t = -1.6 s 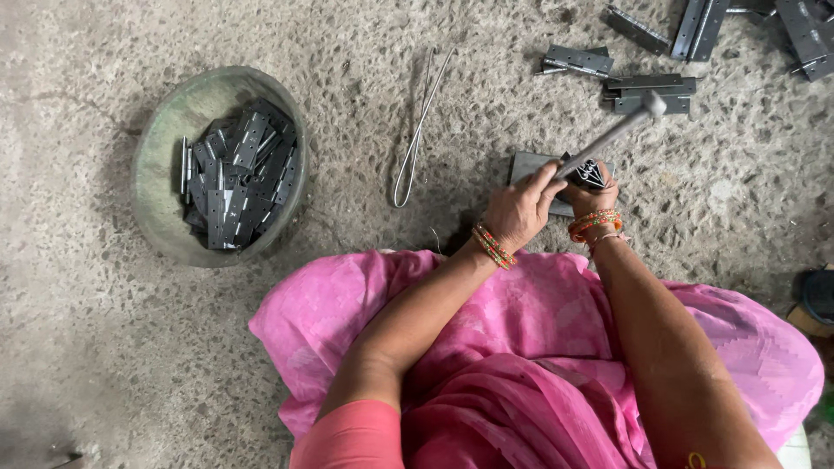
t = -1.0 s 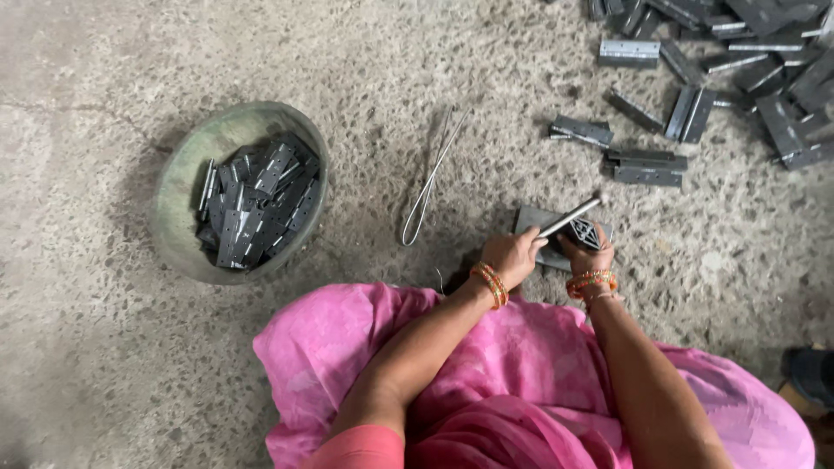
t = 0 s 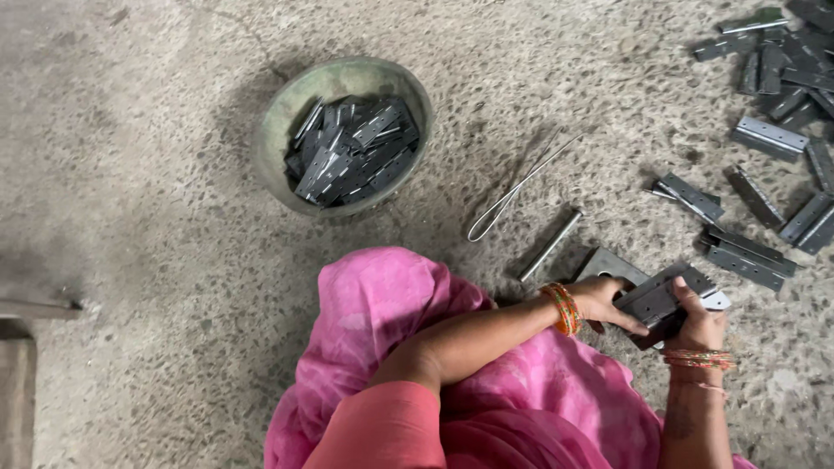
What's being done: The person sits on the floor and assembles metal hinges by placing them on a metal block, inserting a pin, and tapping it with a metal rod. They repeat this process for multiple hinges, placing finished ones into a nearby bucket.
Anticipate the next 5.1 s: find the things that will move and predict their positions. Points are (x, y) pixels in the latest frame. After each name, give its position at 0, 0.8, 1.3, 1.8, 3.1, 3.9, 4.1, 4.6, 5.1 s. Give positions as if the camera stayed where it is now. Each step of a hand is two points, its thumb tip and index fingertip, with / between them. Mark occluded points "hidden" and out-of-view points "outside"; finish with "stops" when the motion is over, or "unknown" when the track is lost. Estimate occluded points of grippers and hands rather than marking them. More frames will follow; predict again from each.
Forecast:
bent wire tongs: (519, 190) (519, 190) (514, 183) (527, 181) (755, 171) outside (757, 163) outside outside
stack of metal hinges: (670, 300) (408, 129) hidden hidden hidden hidden hidden hidden hidden
left hand: (638, 334)/(631, 299) (446, 144)/(436, 138) (517, 181)/(518, 182) (499, 221)/(495, 210) (709, 203)/(742, 177) outside/(818, 132) (706, 183)/(749, 166) (827, 247)/outside outside
right hand: (683, 285)/(686, 278) (612, 341)/(614, 322) (602, 400)/(590, 380) (591, 401)/(582, 385) outside outside outside outside outside

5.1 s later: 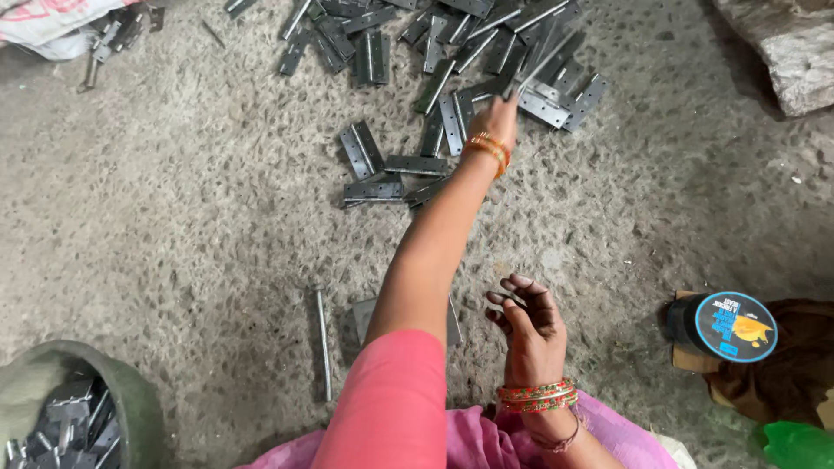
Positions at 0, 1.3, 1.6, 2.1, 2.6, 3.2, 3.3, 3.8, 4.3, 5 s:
bent wire tongs: (532, 72) (338, 64) (313, 90) (333, 117) (376, 106) (403, 178) (418, 156) (392, 173) (406, 246) (365, 247)
left hand: (517, 84)/(510, 108) (335, 79)/(340, 94) (323, 163)/(312, 122) (334, 183)/(324, 141) (385, 175)/(368, 134) (374, 265)/(379, 216) (396, 216)/(403, 168) (371, 240)/(375, 196) (355, 342)/(363, 298) (308, 318)/(331, 278)
right hand: (513, 301)/(517, 280) (481, 298)/(485, 278) (476, 298)/(478, 277) (470, 298)/(471, 277) (474, 294)/(475, 274) (485, 292)/(489, 269) (493, 289)/(496, 267) (516, 279)/(524, 258) (541, 270)/(552, 250) (543, 268)/(553, 249)

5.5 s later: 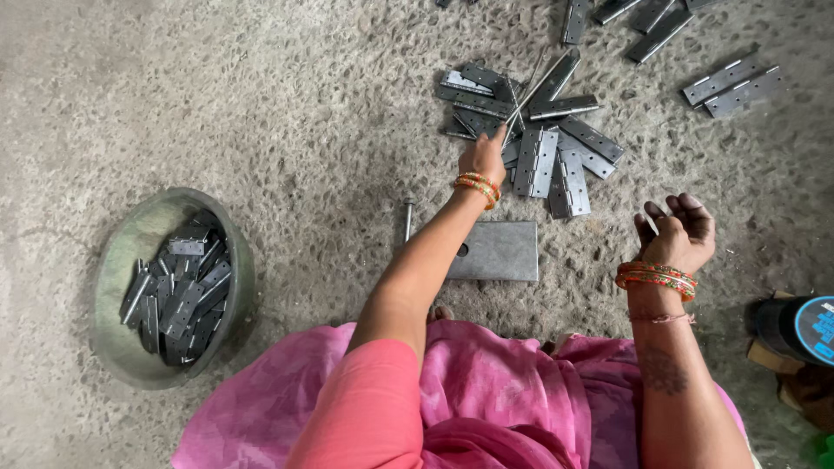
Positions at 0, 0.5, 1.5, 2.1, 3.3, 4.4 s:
bent wire tongs: (517, 111) (447, 118) (510, 43) (501, 76) (584, 203) (657, 233)
metal hinge: (536, 160) (536, 160) (536, 160) (536, 160) (536, 160) (543, 175)
left hand: (489, 147)/(507, 113) (419, 171)/(432, 134) (476, 98)/(490, 56) (459, 130)/(478, 97) (520, 263)/(539, 222) (526, 183)/(526, 178)
right hand: (665, 217)/(686, 200) (649, 215)/(667, 197) (646, 214)/(661, 195) (650, 213)/(667, 193) (733, 210)/(743, 195) (618, 207)/(621, 196)

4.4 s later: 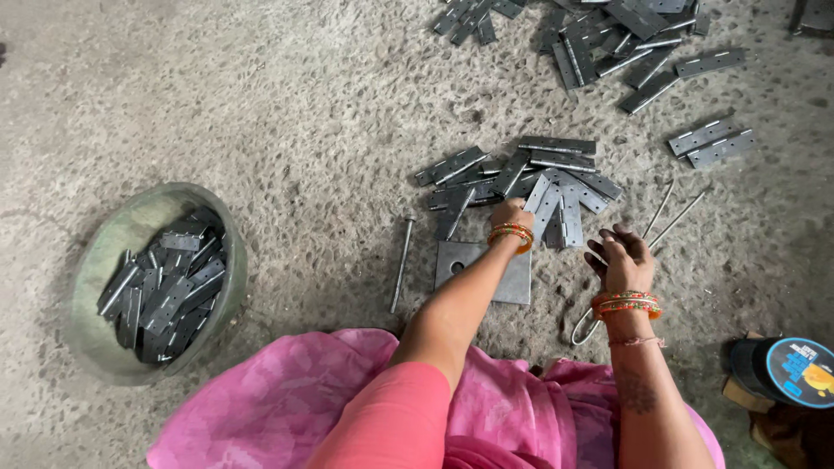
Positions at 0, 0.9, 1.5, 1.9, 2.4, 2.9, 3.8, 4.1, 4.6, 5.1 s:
metal hinge: (541, 205) (620, 253) (621, 260) (609, 265) (561, 303) (548, 308) (556, 298) (551, 301) hidden hidden
metal hinge: (455, 212) (459, 207) (453, 198) (471, 229) (485, 257) (522, 283) (514, 287) (514, 288) (591, 286) (622, 282)
left hand: (526, 209)/(526, 204) (458, 221)/(451, 210) (453, 210)/(446, 204) (462, 249)/(461, 235) (483, 273)/(474, 261) (501, 301)/(499, 291) (492, 287)/(492, 282) (499, 289)/(499, 284) (537, 240)/(532, 241) (579, 224)/(580, 219)
right hand: (611, 237)/(613, 228) (616, 234)/(615, 240) (623, 246)/(614, 247) (614, 254)/(605, 252) (566, 294)/(563, 293) (530, 294)/(535, 313) (530, 298)/(536, 292) (534, 291)/(537, 295) (595, 274)/(593, 272) (632, 263)/(633, 260)

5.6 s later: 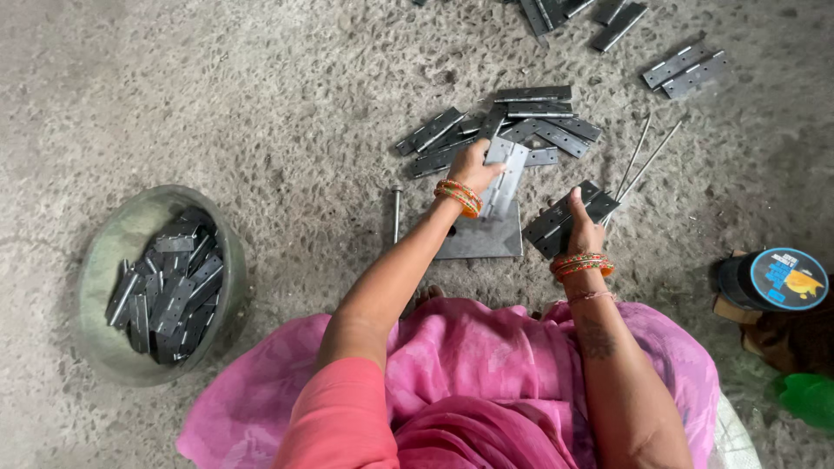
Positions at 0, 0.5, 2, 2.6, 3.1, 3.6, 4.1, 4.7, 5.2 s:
metal rod with bolt head: (396, 218) (393, 197) (482, 218) (483, 219) (479, 216) (375, 231) (380, 240) stops
metal hinge: (502, 177) (540, 222) (503, 222) (503, 223) (500, 222) (515, 223) (501, 233) (361, 221) hidden
left hand: (517, 162)/(507, 147) (423, 207)/(418, 201) (456, 248)/(451, 242) (455, 247)/(453, 242) (452, 240)/(448, 240) (371, 250)/(366, 247) (466, 288)/(453, 242) (355, 269)/(354, 256) (260, 235)/(262, 232)
right hand: (577, 187)/(568, 197) (528, 207)/(528, 206) (477, 236)/(482, 221) (475, 234)/(478, 220) (475, 235)/(477, 220) (501, 216)/(511, 214) (479, 255)/(481, 242) (422, 281)/(419, 249) (511, 253)/(509, 236)

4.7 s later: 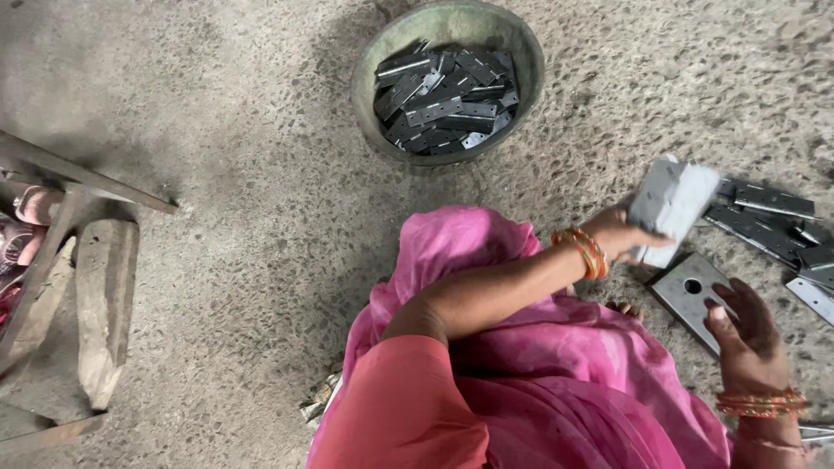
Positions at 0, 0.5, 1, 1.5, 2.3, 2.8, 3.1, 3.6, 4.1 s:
metal hinge: hidden hidden hidden (809, 237) (754, 229) outside (772, 306) outside outside
left hand: (670, 244)/(658, 230) (600, 135)/(599, 134) (756, 257)/(766, 235) (790, 232)/(820, 213) (725, 247)/(725, 215) (833, 292)/outside (745, 300)/(747, 295) outside (828, 351)/(823, 346)
right hand: (715, 313)/(732, 287) (789, 373)/(795, 359) (821, 367)/(821, 360) (825, 356)/(823, 347) (814, 349)/(810, 340) (810, 352)/(809, 344) (792, 349)/(792, 343) outside outside

